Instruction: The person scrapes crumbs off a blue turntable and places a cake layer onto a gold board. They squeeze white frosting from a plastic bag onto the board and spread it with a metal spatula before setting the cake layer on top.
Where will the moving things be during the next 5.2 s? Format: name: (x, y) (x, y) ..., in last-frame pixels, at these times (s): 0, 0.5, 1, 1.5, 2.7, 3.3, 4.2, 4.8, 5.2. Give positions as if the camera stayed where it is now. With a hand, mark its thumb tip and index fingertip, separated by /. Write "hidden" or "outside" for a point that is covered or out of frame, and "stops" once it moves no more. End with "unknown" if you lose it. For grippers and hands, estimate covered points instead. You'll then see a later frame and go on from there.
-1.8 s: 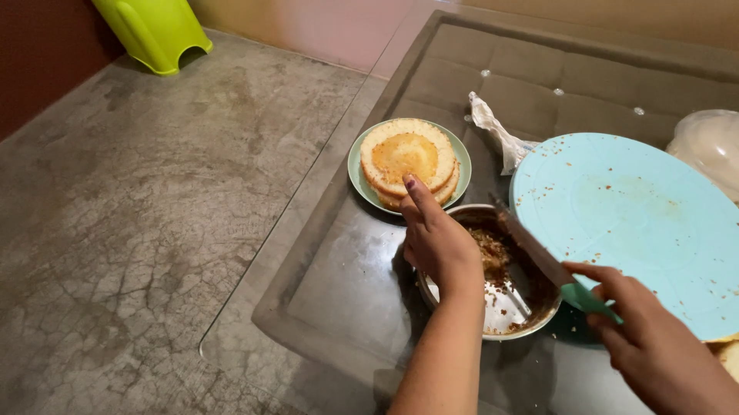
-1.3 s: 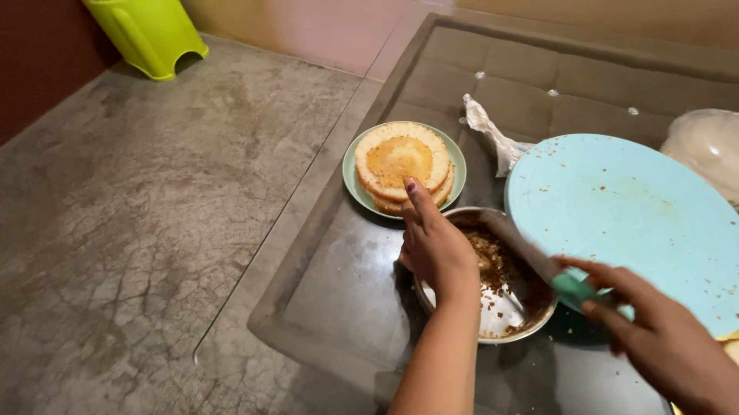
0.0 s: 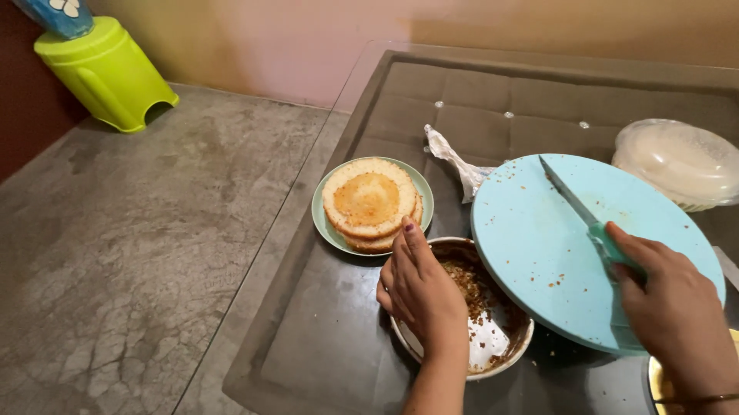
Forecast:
knife with teal handle: (593, 226) (582, 292) (677, 242) outside (623, 333) (545, 317) (734, 281) (723, 316) (611, 347)
light blue cake turntable: (597, 248) (597, 248) (597, 248) (597, 248) (597, 248) (597, 248) (585, 245) stops
left hand: (413, 229)/(408, 223) (396, 232)/(390, 223) (461, 228)/(459, 219) (499, 235)/(477, 226) (459, 227)/(455, 218) (416, 220)/(415, 213) (556, 328)/(512, 243) (538, 306)/(502, 244) (488, 232)/(459, 232)
right hand: (616, 268)/(610, 228) (633, 300)/(598, 283) (720, 274)/(706, 242) outside (661, 370)/(649, 344) (581, 345)/(571, 320) outside (723, 324)/(737, 326) (611, 355)/(618, 351)

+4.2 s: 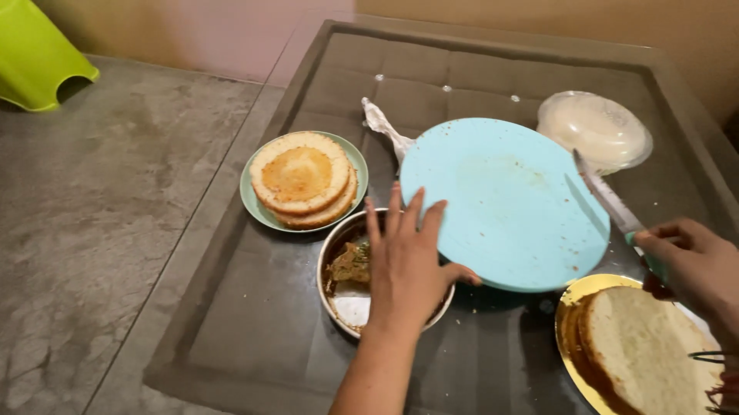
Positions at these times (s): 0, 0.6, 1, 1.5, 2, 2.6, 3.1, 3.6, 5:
knife with teal handle: (632, 231) (623, 262) (529, 295) (437, 278) (497, 230) (523, 226) (559, 236) (415, 256) (368, 271)
light blue cake turntable: (505, 202) (500, 197) (500, 197) (500, 197) (501, 196) (510, 184) (515, 185) (504, 181) (504, 181)
round metal cake tin: (386, 274) (386, 274) (386, 274) (386, 274) (386, 274) (380, 277) (352, 292) (336, 289) (336, 289)
left hand: (478, 280)/(439, 203) (463, 262)/(430, 205) (412, 192)/(389, 195) (357, 184)/(355, 188) (392, 194)/(379, 195) (404, 202)/(373, 198) (391, 198)/(362, 208) (352, 187)/(352, 180) (365, 254)/(364, 247)
right hand: (638, 239)/(647, 243) (623, 269)/(634, 270) (528, 302)/(535, 298) (433, 286)/(445, 269) (479, 291)/(495, 235) (517, 274)/(522, 223) (532, 261)/(540, 222) (417, 285)/(412, 236) (379, 247)/(380, 232)

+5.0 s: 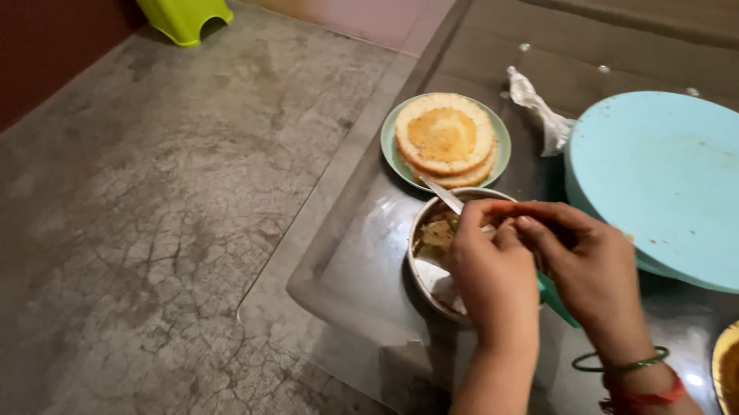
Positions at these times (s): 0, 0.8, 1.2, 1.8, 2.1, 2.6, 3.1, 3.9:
left hand: (511, 228)/(510, 221) (496, 197)/(491, 204) (463, 194)/(468, 196) (511, 228)/(538, 233) (466, 220)/(448, 227) (485, 223)/(474, 218) (496, 227)/(483, 222) (473, 230)/(466, 214)
right hand: (526, 224)/(525, 210) (528, 240)/(526, 224) (555, 242)/(483, 241) (540, 199)/(496, 197) (509, 220)/(519, 213) (502, 231)/(498, 213) (507, 231)/(504, 223) (526, 224)/(520, 226)

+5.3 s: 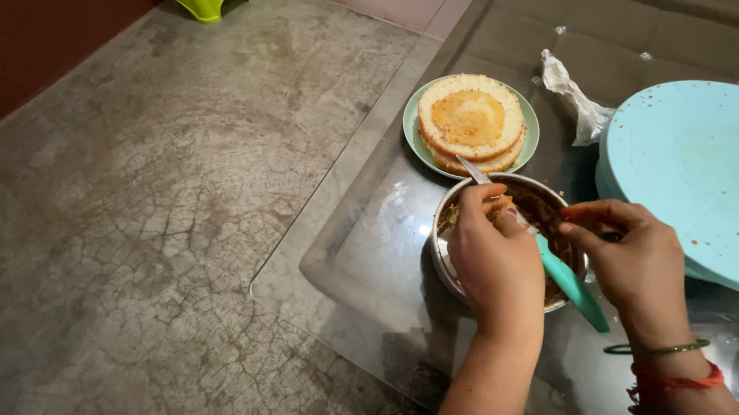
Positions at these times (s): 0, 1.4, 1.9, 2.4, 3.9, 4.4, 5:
light blue cake turntable: (717, 180) (717, 180) (717, 180) (717, 180) outside outside outside
left hand: (505, 213)/(501, 193) (587, 203)/(581, 201) (601, 189)/(607, 184) (738, 225)/(669, 194) outside outside outside
right hand: (565, 227)/(572, 209) (611, 206)/(596, 189) (662, 207)/(647, 198) outside outside outside outside

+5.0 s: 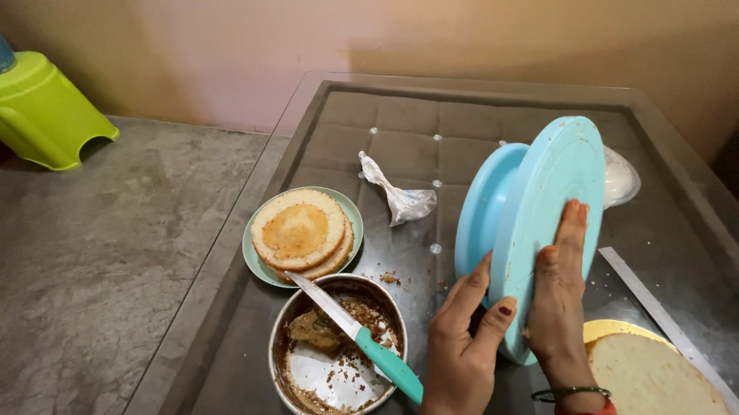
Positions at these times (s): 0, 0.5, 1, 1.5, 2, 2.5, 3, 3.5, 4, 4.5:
light blue cake turntable: (553, 234) (572, 242) (561, 244) (566, 249) (552, 244) (524, 239) (509, 233) (529, 238) (526, 239) (504, 227)
left hand: (507, 299)/(494, 251) (514, 305)/(504, 253) (510, 303)/(497, 252) (517, 311)/(503, 259) (514, 305)/(498, 251) (486, 291)/(464, 246) (468, 281)/(450, 239) (484, 284)/(462, 243) (493, 283)/(472, 239) (471, 276)/(448, 231)
right hand: (554, 250)/(574, 207) (542, 244)/(570, 172) (587, 233)/(617, 220) (549, 224)/(584, 166) (580, 240)/(597, 226) (557, 238)/(555, 229) (513, 256)/(536, 219) (484, 246)/(504, 188) (572, 204)/(584, 190) (549, 264)/(545, 276)

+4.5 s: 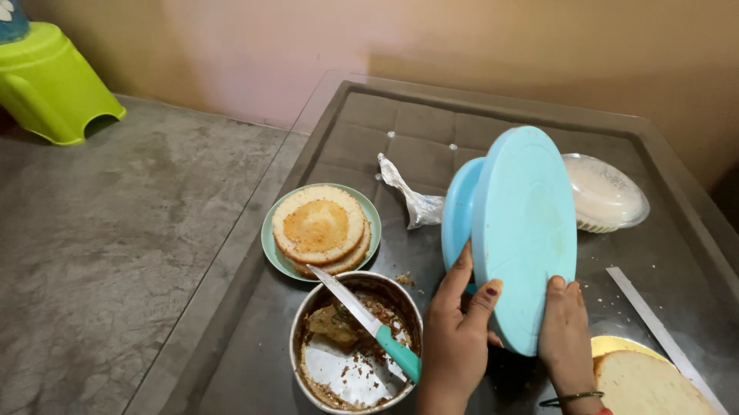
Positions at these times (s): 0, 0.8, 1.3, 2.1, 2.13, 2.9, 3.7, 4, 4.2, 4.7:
light blue cake turntable: (528, 239) (517, 238) (533, 263) (531, 271) stops
pale round sponge cake layer: (649, 390) (649, 390) (649, 390) (649, 390) (649, 390) (649, 390) (649, 390) (649, 390) (649, 390) (664, 407)
left hand: (497, 282)/(475, 237) (487, 277)/(463, 241) (477, 277)/(460, 248) (520, 293)/(437, 268) (519, 296)/(438, 270) (606, 355)/(587, 303) (663, 407)/(630, 348) (651, 393)/(603, 341) (638, 389)/(600, 344) (624, 384)/(597, 350)
right hand: (560, 279)/(552, 291) (539, 278)/(555, 250) (591, 293)/(579, 278) (597, 293)/(588, 290) (593, 297)/(588, 292) (625, 324)/(623, 307) (667, 344)/(685, 341) (661, 354)/(677, 354) (659, 352)/(676, 358) (656, 353)/(671, 362)

